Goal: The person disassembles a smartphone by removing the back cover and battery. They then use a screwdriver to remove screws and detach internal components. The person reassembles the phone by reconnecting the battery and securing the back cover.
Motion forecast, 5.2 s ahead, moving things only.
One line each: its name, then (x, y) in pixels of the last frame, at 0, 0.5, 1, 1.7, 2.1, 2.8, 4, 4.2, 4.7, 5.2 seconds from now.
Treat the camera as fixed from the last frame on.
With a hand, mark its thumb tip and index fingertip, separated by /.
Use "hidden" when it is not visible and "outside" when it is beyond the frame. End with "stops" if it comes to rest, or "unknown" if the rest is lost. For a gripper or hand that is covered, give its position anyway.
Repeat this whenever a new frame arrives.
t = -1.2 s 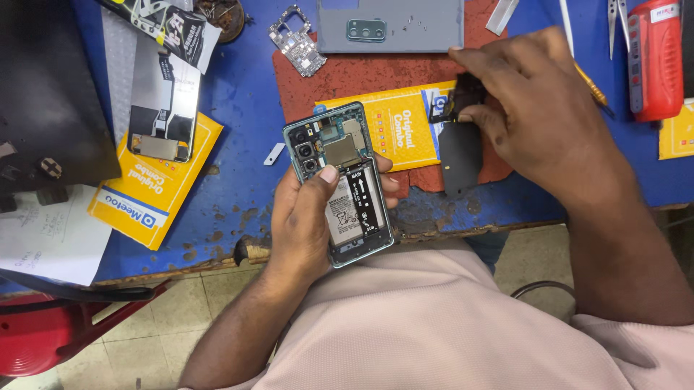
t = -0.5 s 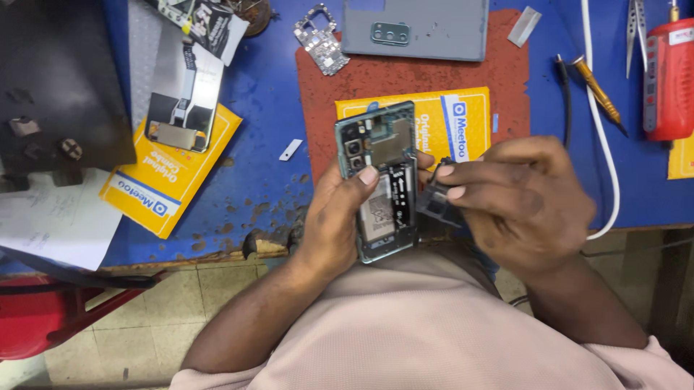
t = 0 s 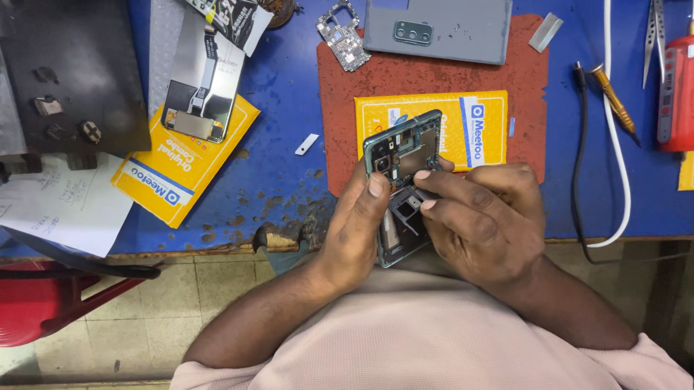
left hand: (376, 179)/(415, 151) (382, 184)/(420, 153) (385, 191)/(419, 144) (384, 189)/(418, 140) (384, 190)/(416, 142) (379, 187)/(415, 146) (379, 185)/(411, 142) (380, 186)/(412, 145) (381, 185)/(414, 152) (370, 176)/(405, 154)
right hand: (420, 190)/(435, 203) (414, 196)/(432, 207) (414, 196)/(436, 212) (418, 192)/(442, 209) (420, 197)/(446, 210) (413, 202)/(431, 209) (413, 197)/(442, 207) (413, 196)/(442, 207) (406, 198)/(431, 208) (409, 203)/(428, 193)

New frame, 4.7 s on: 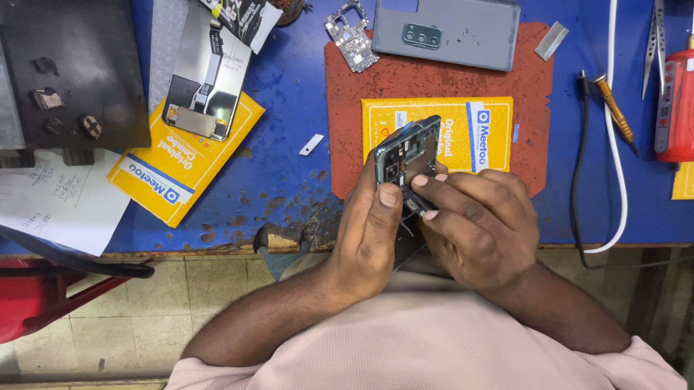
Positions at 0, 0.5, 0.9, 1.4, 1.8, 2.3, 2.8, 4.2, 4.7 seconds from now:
opened teal smartphone: (407, 182) (397, 188) (407, 203) (402, 204) (402, 204) (405, 213) (403, 222) (395, 209) (404, 198)
black inner cover with charging coil sheet: (413, 208) (409, 208) (415, 197) (413, 194) (414, 194) (414, 204) (411, 213) (401, 202) (410, 191)
left hand: (387, 188)/(418, 154) (375, 179)/(408, 155) (371, 183)/(423, 163) (405, 181)/(428, 169) (406, 183)/(430, 170) (414, 195)/(434, 179) (405, 182)/(420, 190) (400, 178)/(410, 159) (410, 192)/(418, 152)
right hand: (410, 201)/(436, 213) (412, 206)/(434, 197) (423, 176)/(454, 152) (432, 159)/(435, 135) (435, 165)/(447, 126) (444, 162)/(433, 149) (435, 173)/(429, 167) (425, 185)/(422, 126) (427, 178)/(426, 122)

